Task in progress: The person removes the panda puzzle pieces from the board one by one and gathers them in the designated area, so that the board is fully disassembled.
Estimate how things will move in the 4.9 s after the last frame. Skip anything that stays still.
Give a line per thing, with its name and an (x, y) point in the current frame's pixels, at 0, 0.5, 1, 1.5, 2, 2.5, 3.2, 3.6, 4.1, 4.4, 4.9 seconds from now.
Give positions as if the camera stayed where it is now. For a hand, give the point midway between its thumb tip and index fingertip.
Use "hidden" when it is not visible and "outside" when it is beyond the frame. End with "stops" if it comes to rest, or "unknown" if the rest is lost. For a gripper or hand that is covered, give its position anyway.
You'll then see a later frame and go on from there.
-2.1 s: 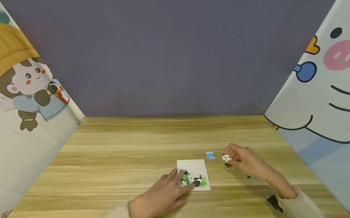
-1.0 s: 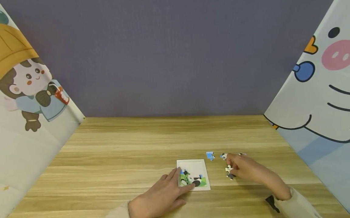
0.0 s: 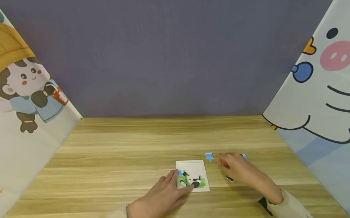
blue, green and black puzzle piece: (183, 174) (183, 174) (182, 174) (182, 173) (184, 172) (197, 165) (212, 169) (211, 170) hidden hidden hidden
left hand: (192, 196) (191, 197) (190, 196) (186, 194) (186, 195) (186, 194) (185, 196) (186, 195) (186, 195) (189, 195) (191, 196)
right hand: (221, 168) (192, 169) (182, 176) (183, 176) (184, 172) (196, 161) (211, 168) (211, 173) (205, 174) (199, 185) (201, 187)

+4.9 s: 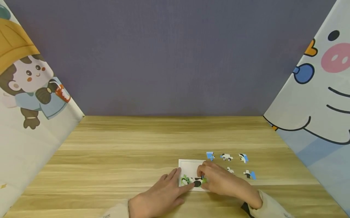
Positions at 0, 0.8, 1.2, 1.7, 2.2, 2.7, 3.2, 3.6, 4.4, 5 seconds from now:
green corner puzzle piece with black, white and blue patches: (203, 180) (203, 182) (211, 181) (237, 188) (255, 195) (257, 196) (255, 196) (253, 192) stops
left hand: (192, 194) (193, 197) (192, 196) (192, 196) (191, 195) (191, 195) (191, 196) (185, 192) (184, 194) (185, 191)
right hand: (202, 186) (203, 184) (212, 183) (236, 189) (254, 195) (256, 197) (255, 198) (242, 187) (191, 184) (194, 183)

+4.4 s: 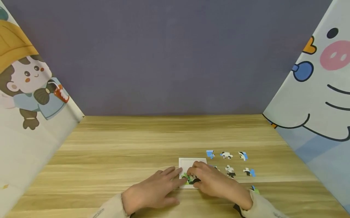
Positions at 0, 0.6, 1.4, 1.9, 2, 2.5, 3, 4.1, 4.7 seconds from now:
black, white and green puzzle piece: (193, 180) (194, 178) (194, 178) (195, 178) (194, 178) (194, 178) (212, 177) (233, 187) (233, 188)
right hand: (192, 183) (195, 182) (195, 182) (195, 182) (195, 182) (196, 179) (215, 178) (236, 188) (235, 190)

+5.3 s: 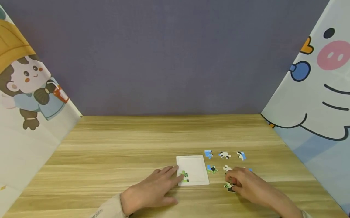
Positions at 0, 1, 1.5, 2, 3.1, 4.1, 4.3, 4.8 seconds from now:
left hand: (183, 191) (182, 189) (182, 190) (181, 178) stops
right hand: (231, 189) (197, 172) (185, 177) (184, 179) (185, 180) (186, 176) (186, 176) (189, 174)

